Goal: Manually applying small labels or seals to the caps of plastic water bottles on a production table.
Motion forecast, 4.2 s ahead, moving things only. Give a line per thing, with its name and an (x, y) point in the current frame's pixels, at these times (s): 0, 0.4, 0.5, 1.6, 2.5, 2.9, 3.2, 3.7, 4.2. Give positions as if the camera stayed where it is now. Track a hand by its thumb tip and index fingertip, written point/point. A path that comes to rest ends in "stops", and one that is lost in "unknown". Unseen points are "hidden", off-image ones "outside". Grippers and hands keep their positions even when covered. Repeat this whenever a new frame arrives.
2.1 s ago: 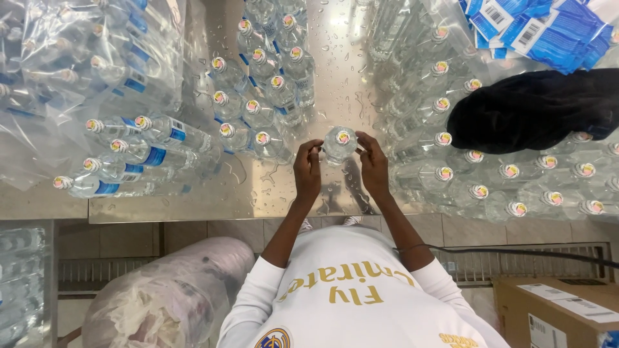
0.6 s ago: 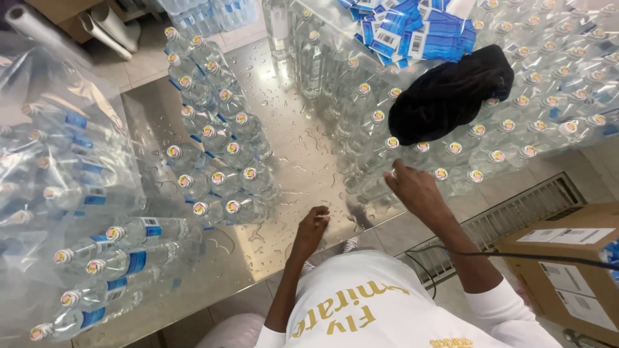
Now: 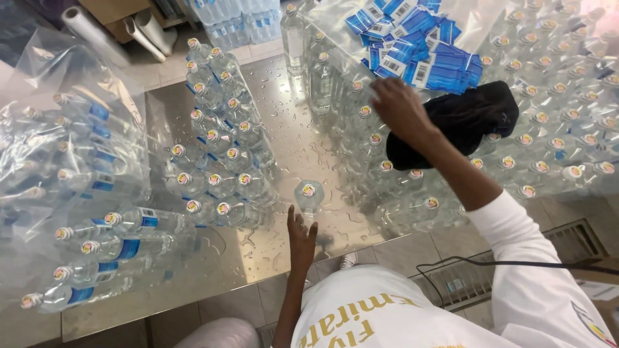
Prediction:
blue and white label sleeve: hidden (393, 76) (396, 76) (307, 229) (319, 220) (325, 223) (334, 230) (335, 242) (300, 184)
left hand: (316, 221)/(291, 205) (300, 241)/(285, 231) (297, 240)/(288, 230) (290, 208)/(297, 234) (319, 216)/(307, 209) (332, 233)/(322, 200) (325, 267)/(328, 220) (317, 235)/(326, 240) (308, 195)/(301, 198)
right hand: (370, 105)/(367, 86) (397, 74)/(403, 81) (392, 78)/(401, 77) (306, 218)/(314, 213) (325, 217)/(326, 209) (333, 215)/(332, 221) (338, 217)/(340, 228) (344, 221)/(344, 232) (318, 211)/(321, 204)

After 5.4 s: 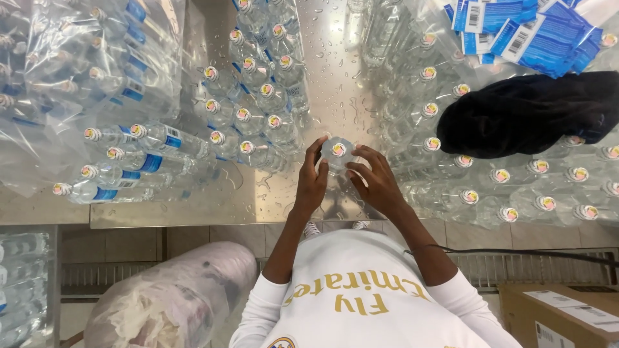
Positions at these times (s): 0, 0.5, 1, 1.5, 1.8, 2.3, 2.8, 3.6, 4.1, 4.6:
clear plastic water bottle: (338, 154) (337, 154) (337, 153) (337, 154) (337, 154) (338, 154) (330, 156) (232, 178) stops
clear plastic water bottle: (411, 153) (411, 153) (411, 153) (411, 153) (411, 153) (411, 153) (411, 153) (411, 153) (407, 160) (351, 161)
left hand: (326, 159)/(325, 136) (321, 159)/(321, 139) (323, 162)/(320, 140) (322, 163)/(320, 141) (319, 164)/(316, 143) (322, 165)/(321, 162) (310, 166)/(310, 164) (215, 188)/(214, 185) (222, 196)/(213, 205) (336, 193)/(328, 174)
right hand: (349, 171)/(347, 165) (353, 153)/(349, 139) (354, 152)/(349, 140) (357, 151)/(348, 139) (356, 155)/(349, 140) (352, 164)/(353, 145) (325, 177)/(338, 150) (297, 188)/(291, 172) (415, 148)/(430, 141) (351, 165)/(353, 147)

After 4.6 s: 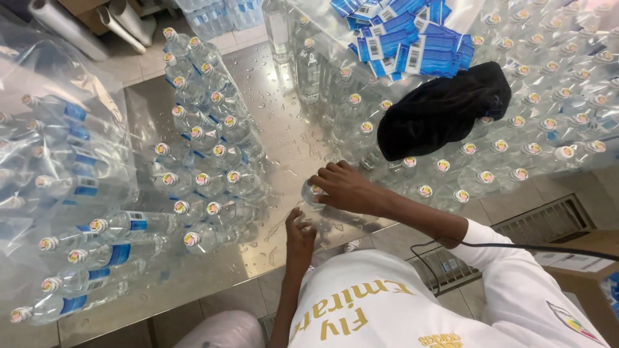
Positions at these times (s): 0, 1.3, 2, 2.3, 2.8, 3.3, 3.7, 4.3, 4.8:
blue and white label sleeve: hidden (311, 189) (317, 205) (322, 203) (327, 206) (314, 196) (315, 204) stops
left hand: (312, 226)/(299, 211) (293, 178)/(292, 177) (283, 176)/(301, 202) (315, 197)/(309, 185) (314, 210)/(316, 199) (310, 195)/(296, 198) (314, 192)/(309, 200) (303, 192)/(305, 173) (300, 199)/(300, 179)
right hand: (316, 197)/(312, 180) (311, 165)/(321, 169) (311, 210)/(311, 180) (329, 198)/(328, 183) (326, 190)/(324, 188) (331, 207)/(335, 198) (331, 207)/(333, 202) (327, 194)/(329, 191) (330, 191)/(323, 178)

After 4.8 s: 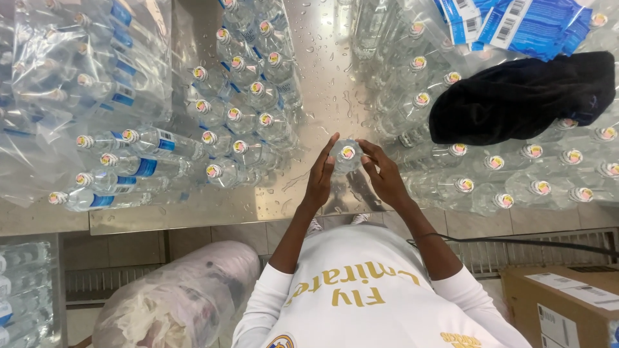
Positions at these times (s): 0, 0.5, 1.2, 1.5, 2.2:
clear plastic water bottle: (346, 156) (346, 157) (345, 159) (345, 160) (283, 162)
left hand: (330, 158)/(336, 137) (327, 161)/(325, 138) (332, 173)/(326, 157) (331, 174)/(330, 172) (285, 188)/(285, 188)
right hand: (363, 157)/(360, 142) (360, 163)/(361, 139) (347, 179)/(362, 138) (345, 176)/(356, 140) (294, 178)/(298, 149)

